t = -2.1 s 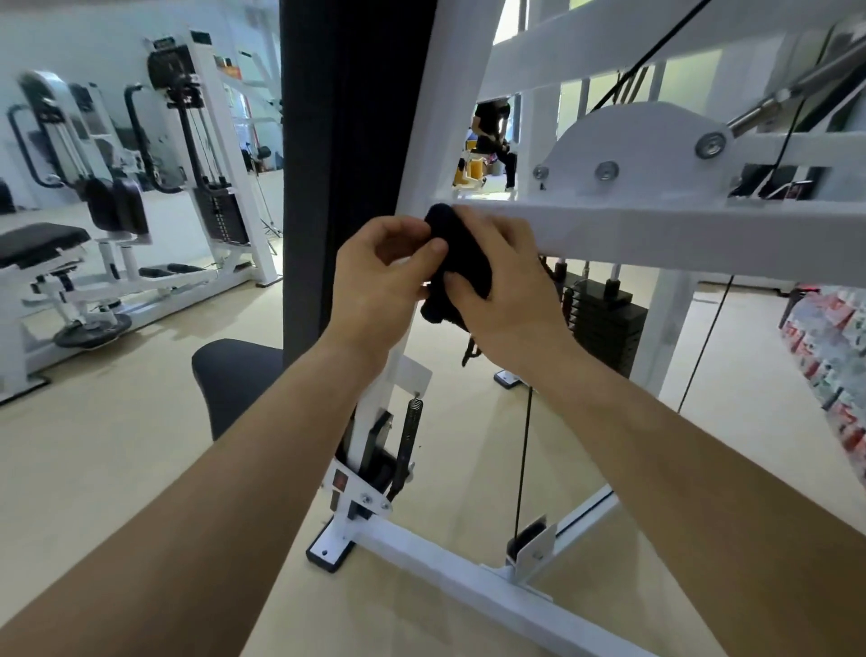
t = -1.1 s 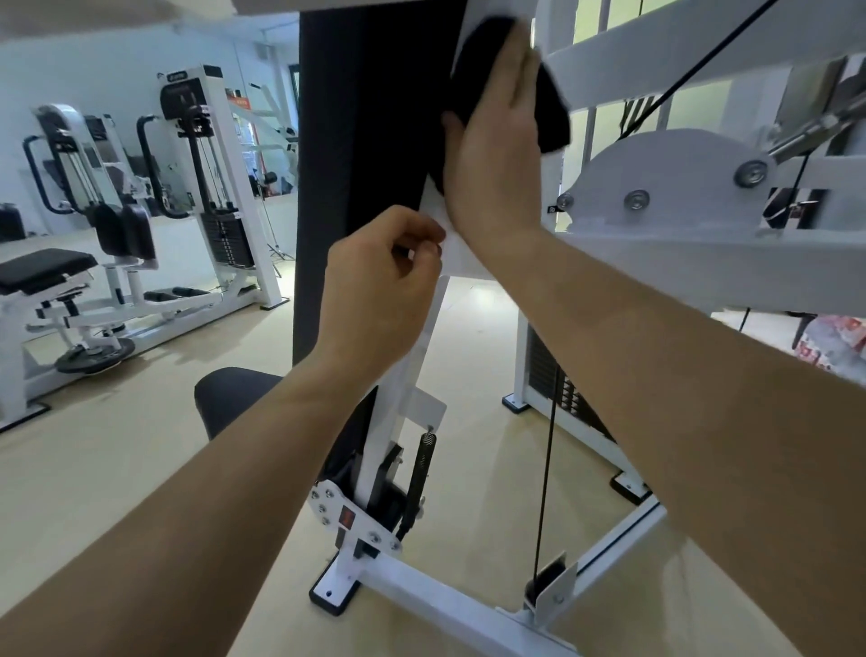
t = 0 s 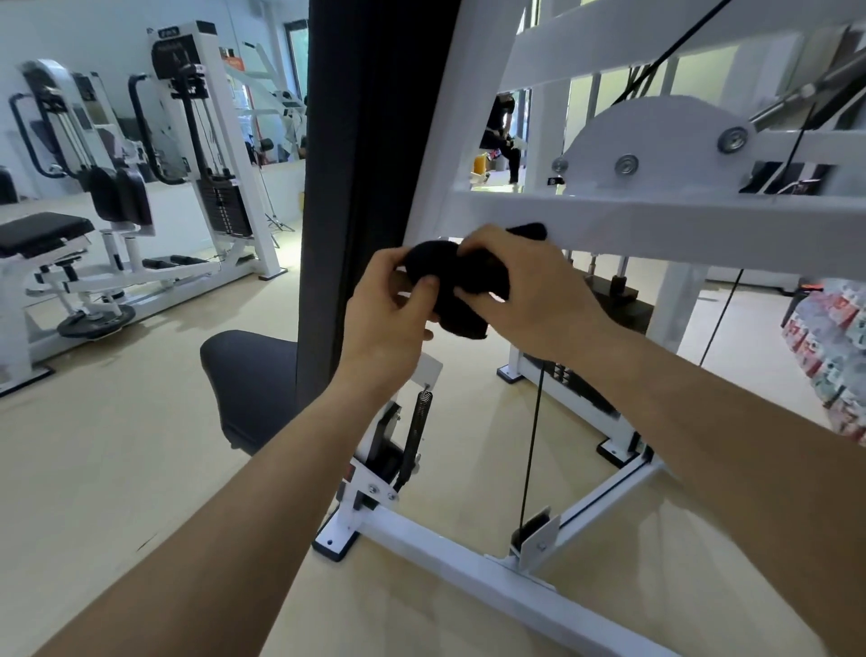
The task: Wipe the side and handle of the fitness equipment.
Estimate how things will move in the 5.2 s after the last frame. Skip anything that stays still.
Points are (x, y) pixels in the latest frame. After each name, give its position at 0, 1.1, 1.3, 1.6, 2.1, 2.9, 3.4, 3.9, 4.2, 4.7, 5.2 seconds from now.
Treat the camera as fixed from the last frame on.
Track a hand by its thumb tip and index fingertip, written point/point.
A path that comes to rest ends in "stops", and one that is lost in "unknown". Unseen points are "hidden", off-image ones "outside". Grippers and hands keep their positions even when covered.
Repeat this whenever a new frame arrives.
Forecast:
black cleaning cloth: (464, 275) (469, 169) (477, 90) (474, 86) (442, 174) (433, 252) (429, 269) (424, 274) (405, 339) (404, 330) (394, 349)
left hand: (426, 275)/(422, 253) (417, 199)/(425, 178) (443, 172)/(437, 129) (457, 155)/(445, 126) (426, 219)/(426, 202) (427, 256)/(410, 249) (421, 284)/(418, 274) (412, 293)/(413, 279) (400, 353)/(398, 338) (400, 371)/(393, 342) (377, 386)/(381, 362)
right hand: (460, 286)/(460, 256) (477, 202)/(473, 180) (488, 137)/(493, 61) (496, 32)/(490, 26) (459, 153)/(445, 137) (453, 250)/(436, 246) (450, 265)/(428, 260) (436, 268)/(425, 261) (417, 335)/(407, 332) (413, 327)/(422, 307) (406, 340)/(414, 320)

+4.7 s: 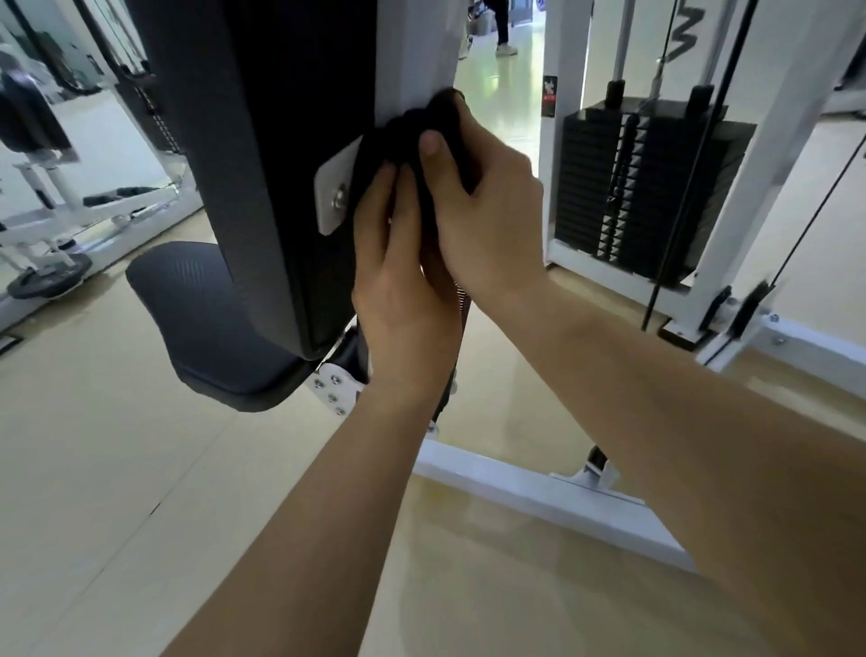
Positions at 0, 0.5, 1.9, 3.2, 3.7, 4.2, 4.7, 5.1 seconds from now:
black cleaning cloth: (414, 149) (399, 196) (435, 250) (424, 348) (400, 287) (407, 286) (386, 378) (395, 432)
left hand: (417, 235)/(397, 179) (382, 270)/(381, 227) (422, 232)/(396, 226) (402, 310)/(378, 313) (379, 308)/(365, 278) (386, 327)/(379, 275) (376, 402)/(372, 359) (398, 430)/(377, 411)
right hand: (432, 132)/(441, 99) (420, 170)/(429, 135) (512, 337)/(482, 343) (435, 402)/(412, 347) (385, 313)/(407, 252) (387, 327)/(402, 271) (382, 417)/(371, 360) (402, 438)/(375, 422)

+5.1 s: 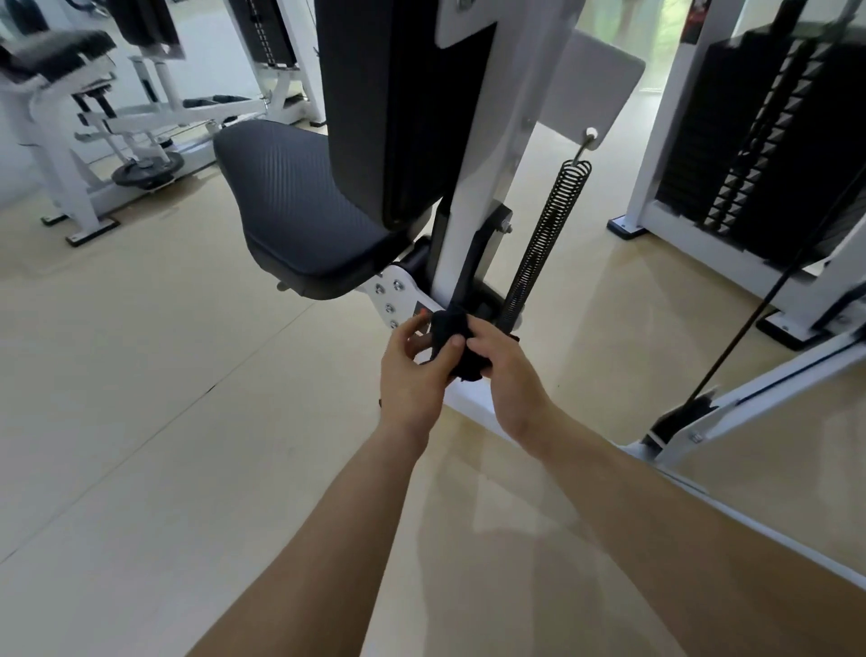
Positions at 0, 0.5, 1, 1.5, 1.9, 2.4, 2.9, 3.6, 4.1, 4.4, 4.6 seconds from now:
black cleaning cloth: (456, 339) (475, 218) (473, 248) (499, 169) (490, 216) (479, 242) (462, 278) (428, 320) (396, 294) (436, 324) (409, 304)
left hand: (459, 337)/(439, 316) (484, 213)/(458, 202) (452, 222)/(455, 237) (474, 140)/(467, 160) (462, 183)/(459, 198) (449, 216)/(454, 231) (437, 244)/(432, 258) (397, 304)/(393, 321) (400, 289)/(393, 297) (430, 325)/(439, 329) (396, 303)/(398, 303)
right hand: (464, 343)/(437, 323) (511, 312)/(480, 324) (524, 345)/(495, 361) (538, 335)/(521, 344) (529, 360)/(512, 362) (496, 374)/(481, 376) (477, 387)/(462, 389) (466, 385)/(456, 380) (471, 405)/(459, 402) (480, 408)/(467, 409) (474, 403)/(460, 405)

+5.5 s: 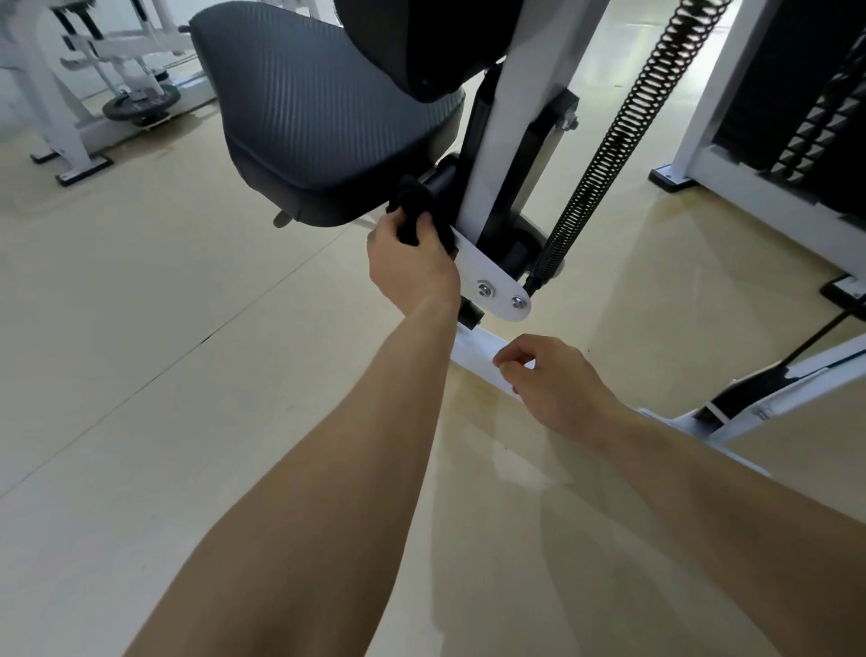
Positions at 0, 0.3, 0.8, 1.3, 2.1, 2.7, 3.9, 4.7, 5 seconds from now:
black cleaning cloth: (419, 214) (466, 254) (489, 288) (503, 307) (387, 246) (407, 279) (437, 312) (403, 347) (428, 358)
left hand: (416, 213)/(406, 209) (473, 259)/(466, 264) (496, 288)/(488, 298) (515, 314)/(494, 308) (404, 250)/(389, 252) (441, 290)/(434, 292) (435, 314)/(443, 330) (430, 362)/(423, 357) (447, 372)/(439, 381)
right hand: (511, 360)/(495, 362) (524, 375)/(506, 379) (542, 399)/(526, 404) (538, 402)/(524, 413) (472, 365)/(458, 367) (473, 390)/(466, 401) (500, 428)/(495, 442) (485, 409)/(484, 420) (501, 413)/(494, 423)

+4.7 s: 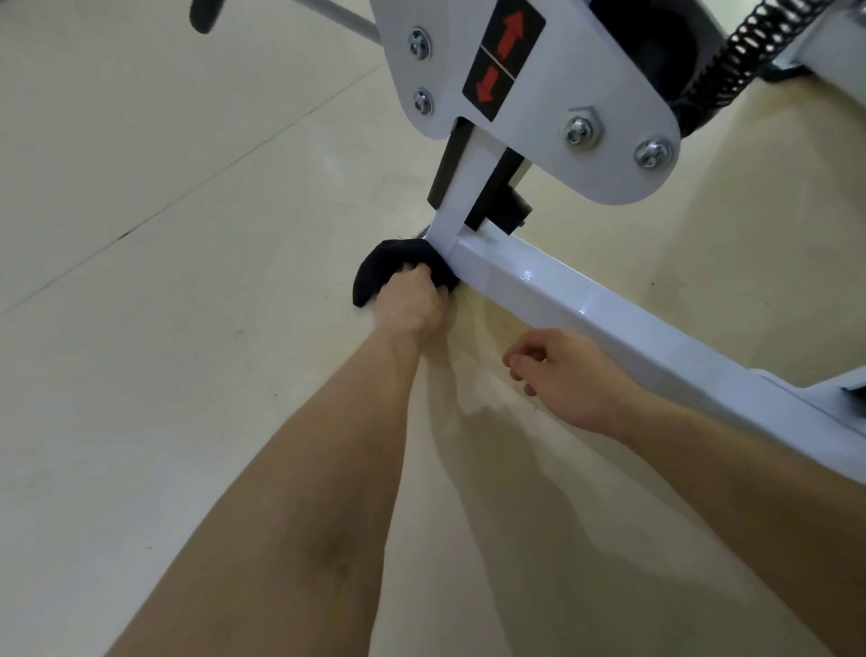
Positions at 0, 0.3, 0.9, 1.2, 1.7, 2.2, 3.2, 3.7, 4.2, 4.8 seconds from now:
black cleaning cloth: (399, 261) (436, 276) (648, 347) (650, 342) (615, 338) (612, 321) (547, 284) (612, 317) (560, 296) (782, 411)
left hand: (437, 284)/(426, 278) (463, 298)/(451, 311) (630, 351)/(603, 303) (556, 307)/(553, 330) (536, 356)/(567, 316) (582, 330)/(590, 279) (541, 259)/(526, 253) (600, 296)/(586, 286) (552, 263)/(539, 262) (755, 407)/(741, 362)
right hand: (522, 356)/(516, 371) (547, 364)/(536, 378) (659, 333)/(655, 341) (714, 336)/(709, 327) (708, 381)/(697, 369) (611, 343)/(634, 291) (541, 297)/(560, 269) (604, 346)/(630, 296) (558, 314)/(586, 269) (814, 475)/(810, 418)

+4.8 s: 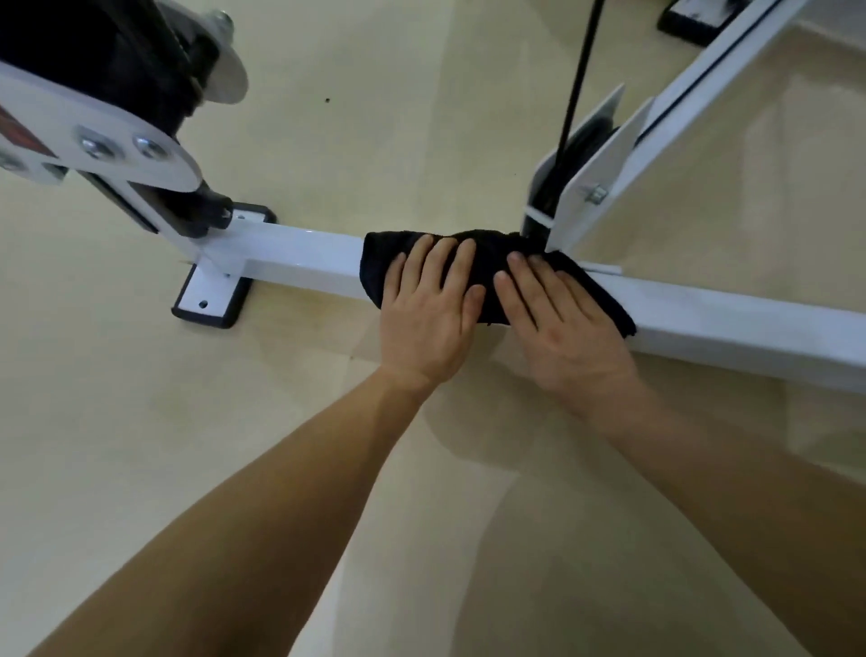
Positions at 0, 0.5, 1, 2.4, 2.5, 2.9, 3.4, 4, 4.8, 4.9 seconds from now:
black cleaning cloth: (491, 275) (656, 311) (688, 321) (828, 338) outside outside outside (822, 340) outside outside
left hand: (470, 282)/(460, 248) (589, 327)/(630, 280) (651, 325)/(675, 273) (816, 359)/(801, 289) outside/(858, 302) outside (845, 370)/(848, 297) (803, 359)/(790, 289) outside outside
right hand: (522, 315)/(511, 270) (675, 335)/(695, 274) (707, 345)/(726, 277) (859, 363)/outside outside outside outside (849, 366)/(859, 304) outside outside

